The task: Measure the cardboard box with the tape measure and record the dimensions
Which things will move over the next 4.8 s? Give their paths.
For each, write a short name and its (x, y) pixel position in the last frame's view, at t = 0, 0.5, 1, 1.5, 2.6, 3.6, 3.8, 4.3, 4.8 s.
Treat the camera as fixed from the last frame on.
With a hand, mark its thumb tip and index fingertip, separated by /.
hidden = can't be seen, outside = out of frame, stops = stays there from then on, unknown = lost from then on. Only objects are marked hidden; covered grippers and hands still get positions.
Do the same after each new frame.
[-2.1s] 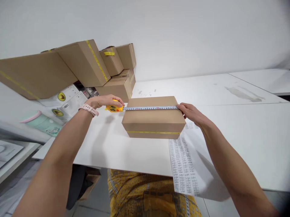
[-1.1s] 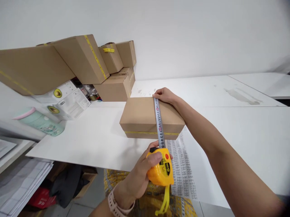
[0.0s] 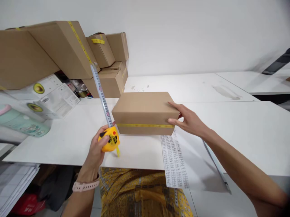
yellow tape measure: (109, 139) (128, 143) (144, 156) (148, 155) (157, 183) (140, 140) (141, 138) (137, 140) (137, 140)
long cardboard box with yellow tape: (145, 113) (144, 100) (144, 99) (144, 100) (133, 108) stops
black and white pen: hidden hidden hidden hidden hidden (198, 119) (199, 121) (235, 124) (202, 112)
left hand: (110, 133)/(111, 126) (132, 135)/(132, 127) (150, 151)/(150, 145) (156, 152)/(155, 146) (155, 197)/(161, 174) (144, 141)/(145, 133) (147, 139)/(146, 132) (192, 156)/(188, 138) (194, 150)/(190, 134)
right hand: (169, 118)/(168, 103) (161, 83)/(157, 85) (161, 85)/(151, 79) (156, 86)/(146, 82) (206, 113)/(194, 103) (198, 113)/(201, 116) (192, 114)/(196, 114) (221, 109)/(216, 107) (185, 114)/(185, 120)

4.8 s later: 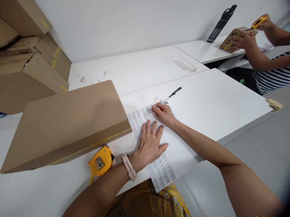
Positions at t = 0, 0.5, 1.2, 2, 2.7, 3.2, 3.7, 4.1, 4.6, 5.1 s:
black and white pen: (167, 98) (169, 105) (169, 106) (168, 107) (169, 106) (169, 105) (169, 106) (169, 105) (169, 104) (169, 102)
right hand: (151, 105)/(153, 112) (149, 109)/(154, 112) (150, 112)/(155, 113) (150, 112)/(155, 114) (150, 112)/(156, 113) (151, 112)/(156, 113) (151, 112)/(157, 113) stops

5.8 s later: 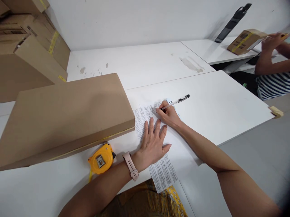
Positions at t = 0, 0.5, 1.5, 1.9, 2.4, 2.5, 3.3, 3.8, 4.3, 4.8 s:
yellow tape measure: (101, 159) (101, 159) (101, 159) (101, 159) (101, 159) (101, 159) (101, 159) (103, 173) (43, 213) outside
black and white pen: (174, 103) (174, 103) (174, 103) (175, 103) (174, 102) (175, 102) (150, 131) stops
right hand: (157, 110)/(160, 111) (156, 109)/(160, 111) (157, 110)/(161, 111) (157, 110)/(161, 111) (157, 110)/(161, 111) (157, 110)/(161, 111) (163, 109)/(155, 101) (157, 121)/(153, 118) (78, 170)/(115, 167) (118, 85)/(128, 99)

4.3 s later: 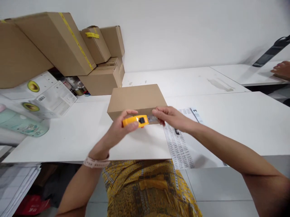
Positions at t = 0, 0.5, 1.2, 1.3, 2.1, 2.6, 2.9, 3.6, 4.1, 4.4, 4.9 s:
yellow tape measure: (135, 122) (89, 99) (98, 97) (99, 96) (119, 128) (141, 127) (143, 131) (99, 126) (128, 149) (138, 151) (146, 150)
left hand: (139, 121)/(137, 114) (92, 92)/(95, 96) (100, 90)/(104, 95) (100, 90)/(104, 94) (122, 125)/(129, 122) (138, 115)/(145, 118) (142, 117)/(149, 121) (102, 123)/(100, 115) (131, 148)/(133, 132) (142, 148)/(142, 136) (152, 152)/(148, 137)
right hand: (151, 109)/(159, 120) (161, 88)/(165, 97) (155, 91)/(157, 93) (155, 91)/(157, 92) (150, 76)/(154, 83) (136, 84)/(140, 87) (134, 86)/(141, 88) (158, 98)/(157, 92) (158, 84)/(149, 82) (152, 83)/(142, 79) (148, 87)/(140, 81)

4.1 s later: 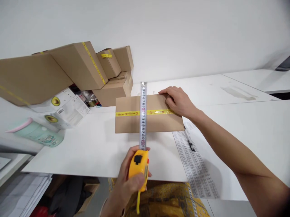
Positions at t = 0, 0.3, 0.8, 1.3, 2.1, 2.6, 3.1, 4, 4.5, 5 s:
yellow tape measure: (139, 169) (149, 172) (158, 170) (150, 188) (173, 195) (121, 122) (122, 118) stops
long cardboard box with yellow tape: (149, 114) (148, 114) (148, 114) (137, 126) (132, 124) stops
black and white pen: (189, 140) (189, 140) (189, 140) (189, 140) (189, 140) (187, 138) (224, 118) (220, 116) (220, 119) (221, 120)
left hand: (142, 171)/(143, 149) (154, 171)/(153, 154) (166, 175)/(159, 155) (161, 198)/(146, 164) (179, 212)/(160, 166) (138, 131)/(128, 110) (155, 131)/(159, 116) (211, 145)/(203, 132) stops
right hand: (168, 98)/(158, 95) (162, 97)/(152, 92) (158, 100)/(149, 95) (153, 123)/(152, 113) (197, 166)/(191, 160) (181, 132)/(181, 127) (210, 114)/(209, 116) (201, 119)/(203, 123) (201, 123)/(205, 125) (201, 124)/(206, 126)

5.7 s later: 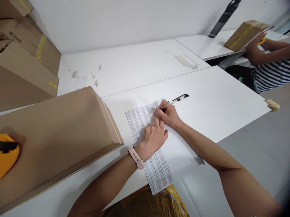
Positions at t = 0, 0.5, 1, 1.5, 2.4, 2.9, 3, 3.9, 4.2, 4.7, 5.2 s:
black and white pen: (172, 102) (173, 103) (173, 102) (173, 101) (174, 101) (174, 101) (174, 101) (175, 101) (174, 101) (178, 111) (167, 137)
left hand: (167, 130)/(160, 119) (167, 130)/(159, 119) (167, 130)/(159, 118) (167, 129)/(160, 118) (167, 130)/(159, 118) (167, 129)/(159, 118) (167, 129)/(160, 117) (167, 130)/(160, 118) (167, 130)/(160, 118) (166, 130)/(159, 118) (109, 159)/(111, 147)
right hand: (157, 109)/(161, 110) (157, 108)/(161, 110) (157, 109)/(162, 110) (158, 108)/(162, 110) (159, 107)/(163, 109) (159, 108)/(163, 109) (159, 108)/(163, 109) (160, 107)/(164, 109) (160, 108)/(163, 108) (161, 103)/(160, 104) (170, 100)/(164, 90)

